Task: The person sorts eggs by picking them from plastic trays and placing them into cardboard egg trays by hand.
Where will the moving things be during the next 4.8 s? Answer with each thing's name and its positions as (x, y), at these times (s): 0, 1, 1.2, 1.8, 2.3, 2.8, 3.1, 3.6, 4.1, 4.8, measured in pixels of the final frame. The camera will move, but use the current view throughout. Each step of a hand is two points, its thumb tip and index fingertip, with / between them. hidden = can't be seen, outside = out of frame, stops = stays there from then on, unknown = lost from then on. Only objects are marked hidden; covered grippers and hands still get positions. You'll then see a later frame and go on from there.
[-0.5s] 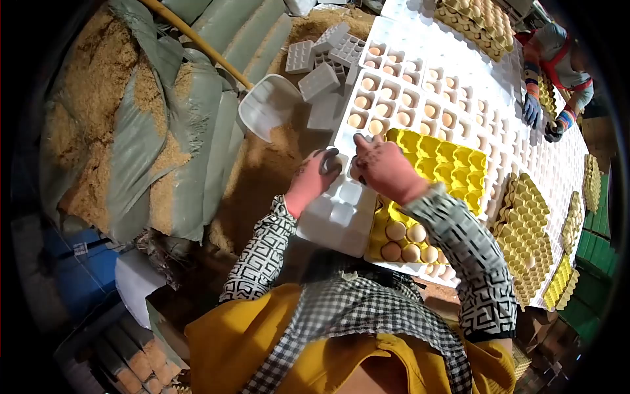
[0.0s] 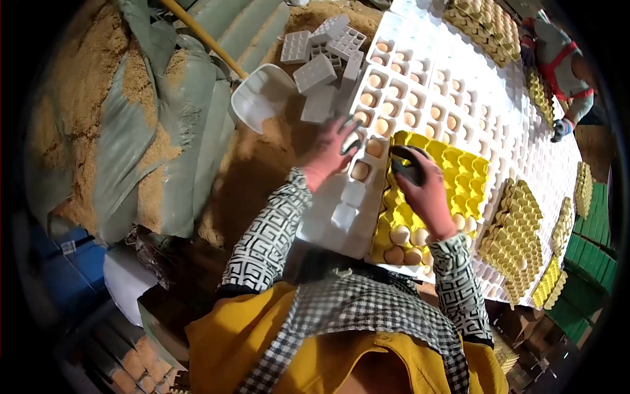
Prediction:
yellow egg tray: (431, 202) (431, 198) (431, 198) (431, 198) (431, 198) (431, 198) (431, 198) (431, 198) (431, 201) (455, 162)
light brown egg: hidden (460, 224) (460, 224) (445, 207) (382, 196) (333, 188) (331, 184) (331, 184) (331, 184) hidden
light brown egg: hidden (455, 243) (455, 243) (432, 243) (383, 229) (340, 217) (319, 211) (322, 206) (322, 206) hidden
white egg: (470, 225) (470, 225) (474, 226) (493, 247) hidden hidden hidden (343, 216) hidden hidden
left hand: (356, 149)/(355, 121) (448, 257)/(456, 234) (465, 239)/(464, 216) (450, 227)/(453, 193) (417, 258)/(425, 234) (330, 208)/(325, 185) (323, 223)/(314, 194) (311, 234)/(315, 219) (401, 225)/(393, 212) (414, 191)/(413, 179)
right hand: (395, 173)/(399, 149) (490, 236)/(500, 220) (477, 227)/(482, 212) (492, 259)/(494, 235) (466, 245)/(460, 231) (466, 238)/(472, 224) (469, 242)/(486, 226) (324, 257)/(322, 234) (468, 232)/(475, 218) (491, 210)/(497, 192)

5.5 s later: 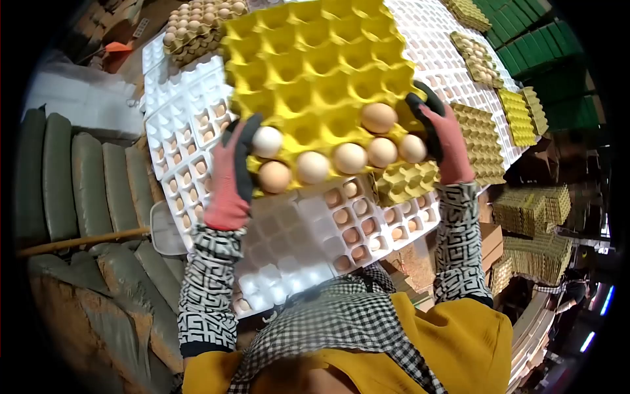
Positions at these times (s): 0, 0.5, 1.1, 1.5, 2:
yellow egg tray: (320, 94) (415, 130) stops
white egg: (266, 141) (266, 141) (388, 154) hidden hidden
brown egg: (378, 117) (378, 117) (473, 150) hidden hidden
cream egg: (312, 166) (312, 166) (312, 166) (418, 180) (401, 190)
cream egg: (349, 158) (349, 158) (349, 158) (438, 179) hidden
light brown egg: (382, 152) (382, 152) (382, 152) (423, 164) (459, 177)
left hand: (250, 134)/(256, 118) (396, 159)/(375, 152) (415, 160)/(406, 137) (432, 198)/(427, 172) (407, 210)/(406, 192)
right hand: (415, 103)/(413, 85) (470, 144)/(465, 130) (485, 151)/(477, 138) (455, 189)/(448, 174) (470, 173)/(460, 167)

